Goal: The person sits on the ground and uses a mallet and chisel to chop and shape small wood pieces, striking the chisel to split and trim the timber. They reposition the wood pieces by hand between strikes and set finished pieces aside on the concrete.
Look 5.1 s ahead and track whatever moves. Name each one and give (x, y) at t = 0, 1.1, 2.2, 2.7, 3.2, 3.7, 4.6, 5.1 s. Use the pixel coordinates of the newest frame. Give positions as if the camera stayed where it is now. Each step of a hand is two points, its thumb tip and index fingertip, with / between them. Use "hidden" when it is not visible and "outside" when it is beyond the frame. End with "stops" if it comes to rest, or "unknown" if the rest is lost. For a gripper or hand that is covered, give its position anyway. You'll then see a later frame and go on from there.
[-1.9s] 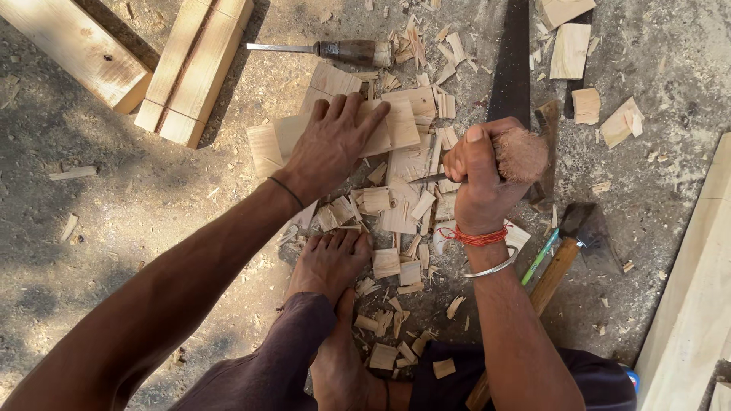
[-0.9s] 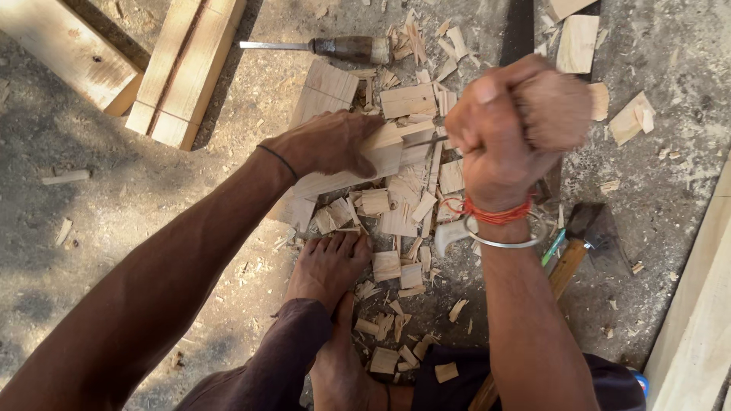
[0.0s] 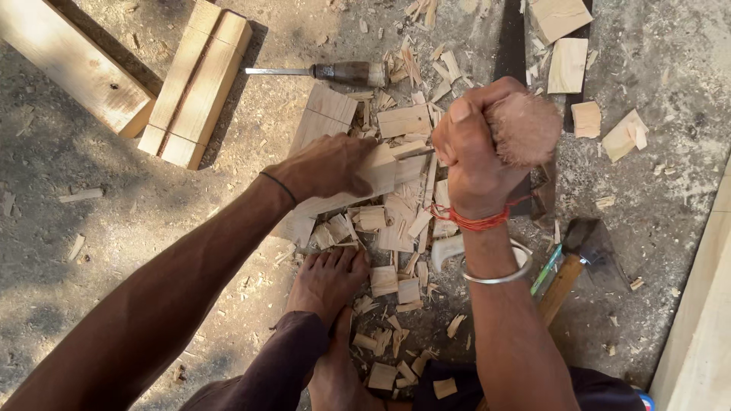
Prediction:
wide chisel with mushroomed wooden handle: (485, 137) (446, 144) (457, 145) (520, 145) (471, 165) (489, 171) stops
wood block with cut tenon ends: (352, 183) (351, 187) (352, 186) (354, 182) (353, 181) (321, 149) (337, 178) (352, 181)
left hand: (369, 195)/(367, 163) (369, 199)/(371, 158) (372, 199)/(369, 161) (373, 195)/(375, 145) (380, 184)/(369, 149) (292, 163)/(291, 179) (347, 177)/(367, 149) (378, 185)/(366, 159)
right hand: (499, 115)/(492, 125) (451, 105)/(444, 119) (460, 109)/(463, 117) (475, 129)/(467, 134) (450, 144)/(455, 151) (477, 143)/(478, 150) (481, 151)/(479, 160) (479, 154)/(476, 163)

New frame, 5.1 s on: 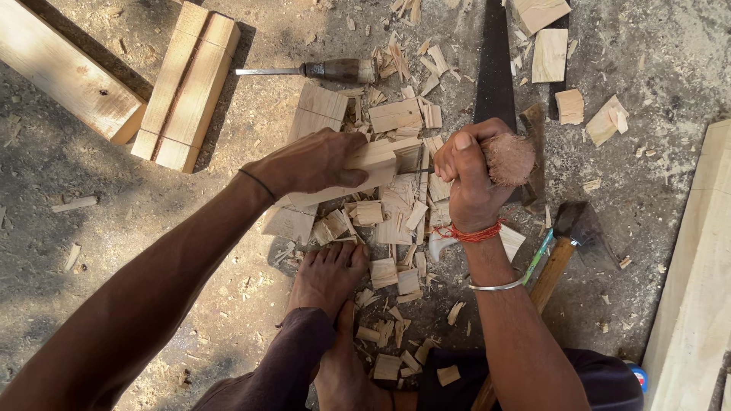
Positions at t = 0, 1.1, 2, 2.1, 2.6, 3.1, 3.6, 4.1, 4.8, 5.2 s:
wide chisel with mushroomed wooden handle: (477, 164) (546, 128) (485, 124) (521, 113) (563, 116) (446, 140) (507, 132) (568, 121) (537, 139) (552, 110)
left hand: (371, 180)/(358, 155) (373, 189)/(353, 158) (381, 198)/(361, 156) (383, 200)/(362, 167) stops
right hand: (468, 143)/(465, 152) (523, 102)/(509, 117) (487, 75)/(482, 87) (512, 79)/(504, 90) (539, 85)/(522, 104) (465, 101)/(464, 115) (487, 116)/(486, 112) (542, 111)/(525, 134) (524, 122)/(509, 144) (542, 84)/(527, 127)

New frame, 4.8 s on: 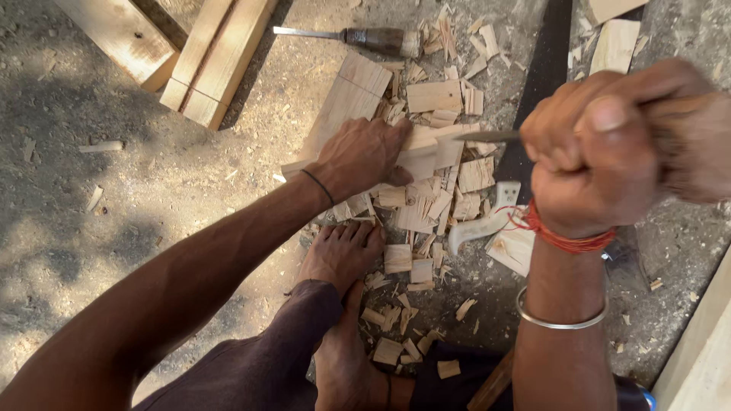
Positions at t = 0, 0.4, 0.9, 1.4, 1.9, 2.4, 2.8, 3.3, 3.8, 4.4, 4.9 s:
wide chisel with mushroomed wooden handle: (600, 139) (629, 106) (564, 118) (525, 129) (573, 141) (591, 128) (527, 123) (578, 117) (619, 132) (534, 134) (606, 116)
right hand: (588, 118)/(565, 141) (625, 75)/(593, 123) (549, 93)/(543, 120) (527, 100)/(516, 129) (554, 115)/(538, 141) (565, 117)/(547, 136) (522, 91)/(512, 105) (565, 81)/(554, 90) (573, 114)/(555, 128) (529, 91)/(510, 115) (582, 73)/(572, 95)

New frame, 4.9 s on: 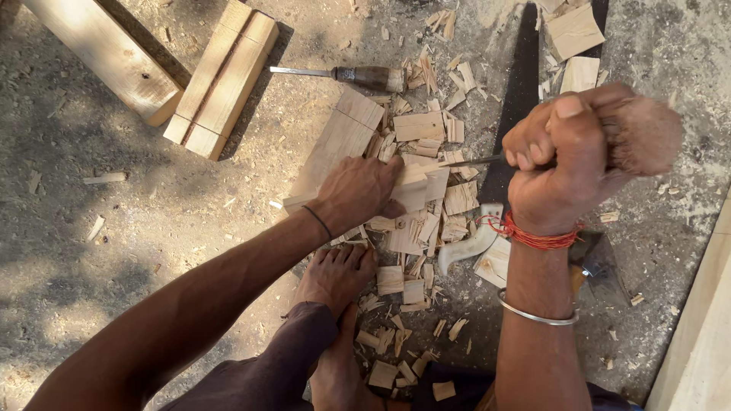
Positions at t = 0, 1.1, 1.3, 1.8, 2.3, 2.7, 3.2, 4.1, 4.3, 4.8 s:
wide chisel with mushroomed wooden handle: (565, 146) (499, 175) (500, 182) (496, 178) (499, 178) (495, 178) stops
wood block with cut tenon ends: (368, 191) (379, 196) (378, 185) (363, 181) (275, 115) (208, 55) (191, 49) stops
wood block with scored lines: (342, 138) (342, 138) (342, 138) (342, 138) (342, 138) (342, 138) (342, 138) (315, 141) (341, 164) (356, 153)
left hand: (405, 215)/(385, 182) (405, 199)/(420, 146) (386, 206)/(378, 152) (362, 157)/(356, 162) (267, 107)/(273, 99) (201, 64)/(198, 66) (255, 96)/(242, 79) (317, 154)/(310, 129) (339, 171)/(352, 158) (357, 174)/(360, 185)
right hand: (542, 110)/(536, 129) (482, 149)/(485, 157) (486, 154)/(492, 160) (485, 148)/(489, 155) (484, 147)/(486, 158) (484, 149)/(482, 157) (483, 147)/(483, 158) (475, 144)/(485, 149) (475, 144)/(485, 151) (472, 147)/(477, 154)

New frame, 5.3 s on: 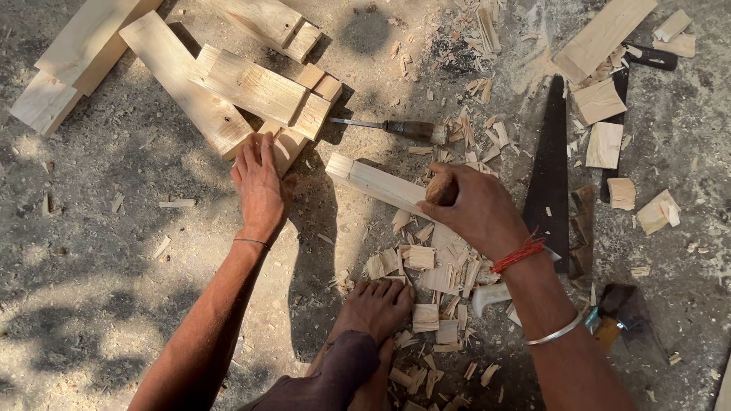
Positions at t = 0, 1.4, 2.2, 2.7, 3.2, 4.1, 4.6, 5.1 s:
wide chisel with mushroomed wooden handle: (441, 192) (561, 144) (536, 201) (580, 201) (539, 165) (536, 179) (545, 178) (542, 173)
wood block with scored lines: (391, 188) (420, 203) (432, 200) (432, 208) (413, 207) stops
wood block with lengthwise groove: (286, 132) (358, 188) stops
adze hammer with wooden handle: (605, 335) (605, 335) (605, 335) (605, 335) (605, 335) (591, 380) outside outside
left hand: (298, 178)/(265, 130) (392, 209)/(400, 181) (407, 182)/(420, 170) (406, 174)/(416, 174) (577, 206)/(570, 148) (580, 211)/(570, 171) (576, 208)/(566, 178) (572, 200)/(560, 181)
right hand: (419, 208)/(434, 167) (516, 142)/(524, 123) (499, 185)/(508, 181) (551, 178)/(555, 166) (626, 221)/(634, 205) (613, 319)/(594, 315) outside outside

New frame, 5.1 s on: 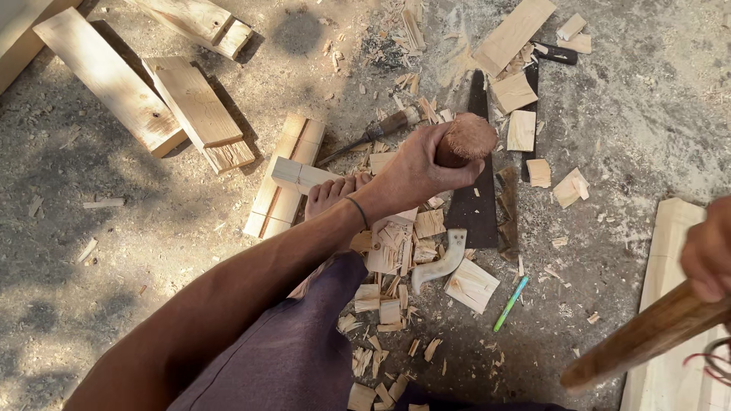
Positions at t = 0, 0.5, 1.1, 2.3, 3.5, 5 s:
wide chisel with mushroomed wooden handle: (455, 151) (442, 152) (437, 153) (435, 143) (460, 145) (432, 153)
adze hammer with wooden handle: (685, 311) (591, 231) (595, 228) (550, 335) (666, 258) (551, 266)
left hand: (479, 173)/(471, 158) (471, 170)/(462, 155) (467, 171)/(459, 160) (468, 158)/(453, 141) (485, 167)/(471, 146) (463, 165)/(445, 158)
right hand: (694, 223)/(666, 237) (569, 199)/(576, 224) (561, 195)/(562, 220) (522, 296)/(524, 326) (693, 222)/(694, 246) (530, 221)/(537, 269)

